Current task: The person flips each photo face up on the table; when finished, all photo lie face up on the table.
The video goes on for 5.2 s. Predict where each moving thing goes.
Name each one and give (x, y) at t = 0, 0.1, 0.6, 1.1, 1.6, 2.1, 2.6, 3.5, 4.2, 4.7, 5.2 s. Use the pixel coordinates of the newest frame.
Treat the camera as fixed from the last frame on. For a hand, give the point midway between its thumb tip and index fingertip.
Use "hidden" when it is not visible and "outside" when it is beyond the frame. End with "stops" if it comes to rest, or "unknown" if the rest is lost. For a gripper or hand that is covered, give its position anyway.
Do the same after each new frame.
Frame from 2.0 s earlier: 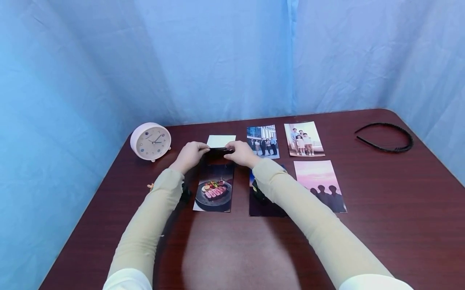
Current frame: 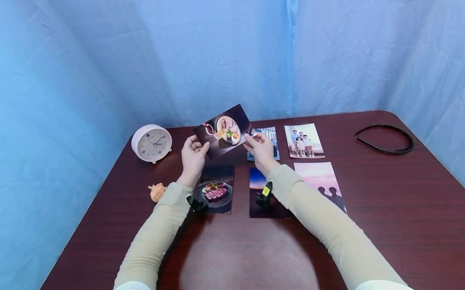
ramen bowl photo with white back: (223, 132) (223, 134) (222, 147) (220, 166) (218, 173) (215, 164) (219, 152) (222, 147) (222, 142) (221, 136) (221, 140)
left hand: (209, 140) (209, 140) (204, 143) (206, 146) (208, 150) (197, 144) (206, 155) (212, 163) (212, 156) (211, 150) (210, 152)
right hand: (251, 136) (256, 134) (257, 133) (242, 150) (237, 169) (237, 163) (239, 155) (240, 154) (241, 152) (239, 146) (239, 151)

